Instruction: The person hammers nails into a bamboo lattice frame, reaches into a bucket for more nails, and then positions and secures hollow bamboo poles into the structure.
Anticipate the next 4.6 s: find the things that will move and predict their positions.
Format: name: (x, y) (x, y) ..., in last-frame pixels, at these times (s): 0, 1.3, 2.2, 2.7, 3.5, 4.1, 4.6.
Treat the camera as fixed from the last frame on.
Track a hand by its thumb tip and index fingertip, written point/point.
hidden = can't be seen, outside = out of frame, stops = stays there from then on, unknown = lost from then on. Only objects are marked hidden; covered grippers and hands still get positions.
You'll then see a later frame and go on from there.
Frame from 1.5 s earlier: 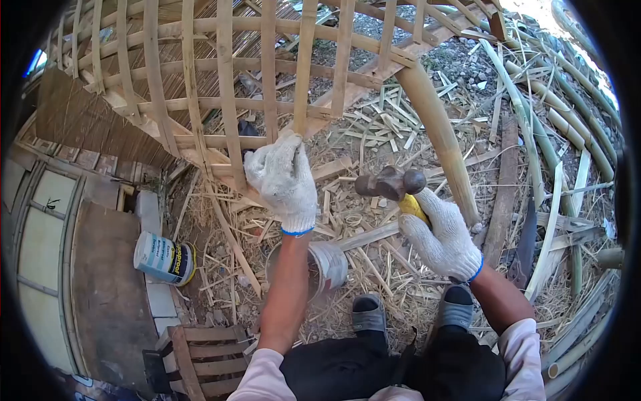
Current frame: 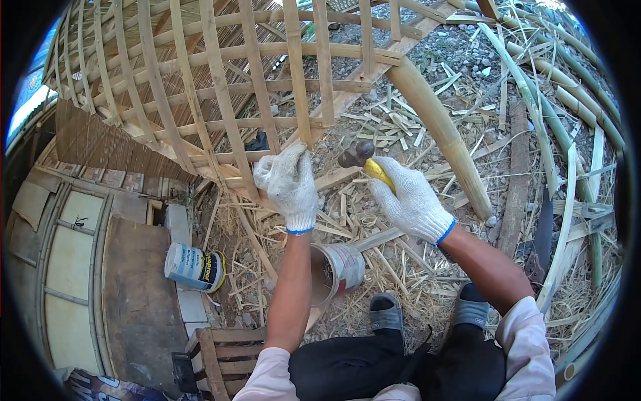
yellow-handled ball-peen hammer: (372, 167) (339, 164) (342, 166) (349, 162) (345, 156) (354, 151) (382, 176)
right hand: (377, 181)/(374, 160) (336, 179)/(336, 154) (337, 180)/(338, 154) (336, 176)/(339, 152) (341, 171)/(346, 151) (350, 164)/(356, 144) (376, 185)/(381, 174)

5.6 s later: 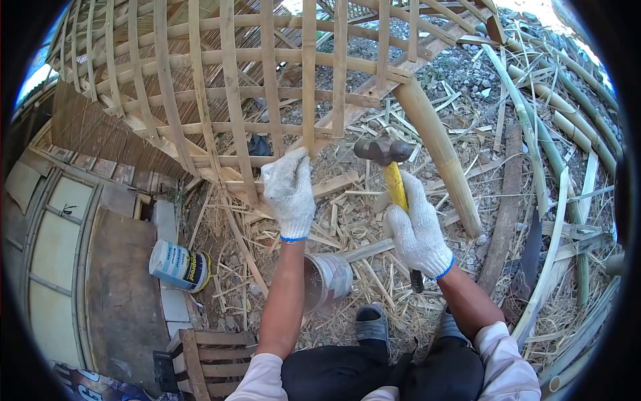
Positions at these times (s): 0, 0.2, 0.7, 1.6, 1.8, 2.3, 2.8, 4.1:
yellow-handled ball-peen hammer: (394, 180) (381, 181) (344, 186) (372, 175) (373, 175) (362, 190) (351, 174) (393, 191)
left hand: (304, 162)/(303, 153) (305, 163)/(304, 154) (311, 167)/(310, 152) (309, 161)/(307, 151) (309, 160)/(308, 151) (307, 160)/(305, 151) (308, 159)/(306, 150) (301, 154)/(319, 143)
right hand: (393, 206)/(397, 171) (388, 204)/(390, 164) (348, 207)/(352, 185) (369, 195)/(374, 173) (371, 194)/(375, 170) (348, 198)/(354, 180) (351, 188)/(356, 173) (391, 212)/(397, 205)

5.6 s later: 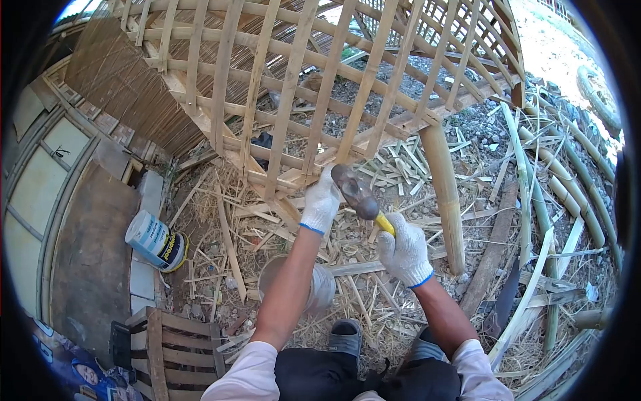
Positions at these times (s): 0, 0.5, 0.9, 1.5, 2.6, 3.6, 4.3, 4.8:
yellow-handled ball-peen hammer: (381, 220) (383, 199) (396, 206) (386, 205) (432, 278) (419, 296) stops
left hand: (331, 165)/(340, 162) (334, 164)/(340, 157) (334, 167)/(339, 161) (338, 171)/(344, 164) (360, 245)/(363, 243) (389, 290)/(392, 282) (354, 252)/(346, 217) (367, 268)/(353, 238)
right hand: (379, 229)/(383, 216) (381, 222)/(388, 217) (384, 226)/(391, 219) (377, 222)/(386, 213) (432, 292)/(440, 287) (414, 305)/(420, 303) (560, 200)/(569, 188) (561, 192)/(571, 190)

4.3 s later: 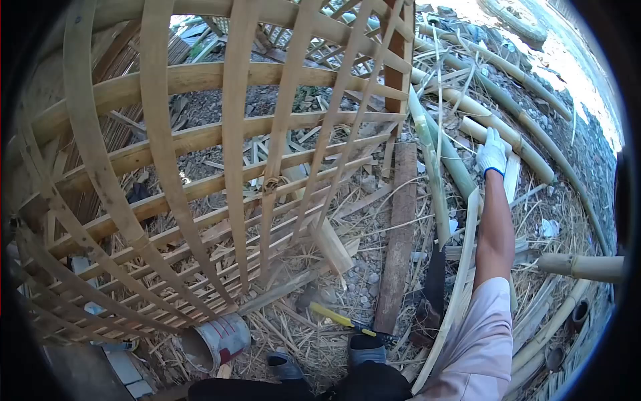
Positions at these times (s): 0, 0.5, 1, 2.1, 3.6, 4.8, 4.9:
short hollow bamboo tube: (482, 134) (487, 130) (332, 269) (296, 224) (300, 219) (298, 225) (298, 227)
left hand: (197, 360)/(174, 331) (219, 366)/(195, 341) (268, 399)/(243, 381) outside/(231, 397) outside unknown
right hand: (481, 146)/(491, 128) (480, 138)/(494, 131) (320, 288)/(322, 250) (284, 232)/(292, 209) (289, 232)/(296, 209) (289, 238)/(296, 210) (290, 243)/(297, 210)

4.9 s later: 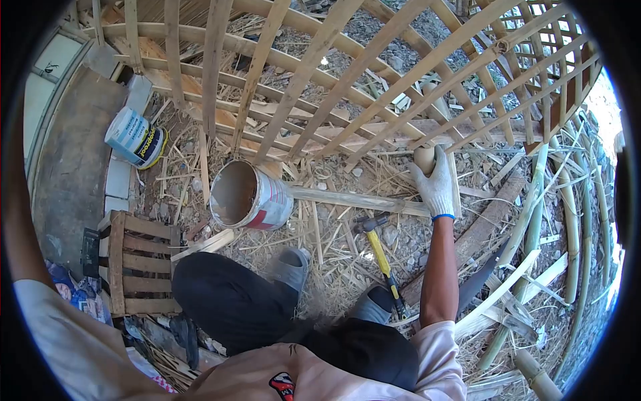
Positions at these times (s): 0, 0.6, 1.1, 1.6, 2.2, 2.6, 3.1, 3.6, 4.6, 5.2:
yellow-handled ball-peen hammer: (379, 253) (374, 239) (393, 243) (421, 244) (447, 225) (364, 225) (346, 213) (360, 212) (368, 260) (320, 210)
red and white nail bucket: (250, 197) (250, 197) (250, 197) (250, 197) (250, 197) (250, 197) (250, 197) (250, 197) (211, 149) (218, 187)
right hand: (413, 166)/(435, 147) (373, 244)/(386, 226) (370, 256)/(379, 253) (386, 261)/(400, 252) (360, 245)/(396, 230) (334, 230)/(341, 226) (337, 228)/(334, 224) (357, 223)/(350, 220) (349, 255)/(346, 253) (308, 220)/(302, 208)

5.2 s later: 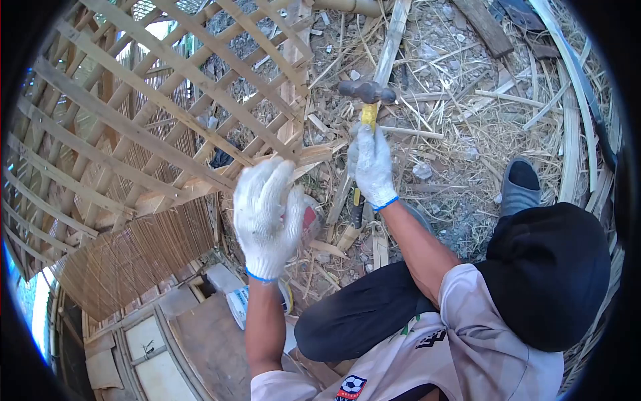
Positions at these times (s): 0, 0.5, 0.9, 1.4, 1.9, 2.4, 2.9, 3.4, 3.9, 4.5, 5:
yellow-handled ball-peen hammer: (369, 116) (341, 123) (347, 111) (340, 105) (352, 116) (346, 105) (330, 113) (373, 118) (366, 115) (357, 110) (412, 117)
left hand: (294, 191)/(287, 164) (292, 60)/(290, 47) (295, 50)/(284, 33) (297, 51)/(283, 33) (291, 44)/(281, 33) (294, 39)/(285, 28) (289, 36)/(281, 26) (290, 40)/(282, 33) (286, 46)/(282, 37) (194, 190)/(201, 184) (175, 176)/(193, 165)
right hand: (363, 126)/(353, 131) (335, 134)/(331, 134) (341, 119)/(335, 121) (338, 114)/(333, 120) (345, 119)/(339, 122) (340, 113)/(341, 116) (332, 120)/(334, 116) (350, 119)/(344, 117) (358, 126)/(365, 127) (331, 159)/(336, 171) (351, 145)/(348, 161)

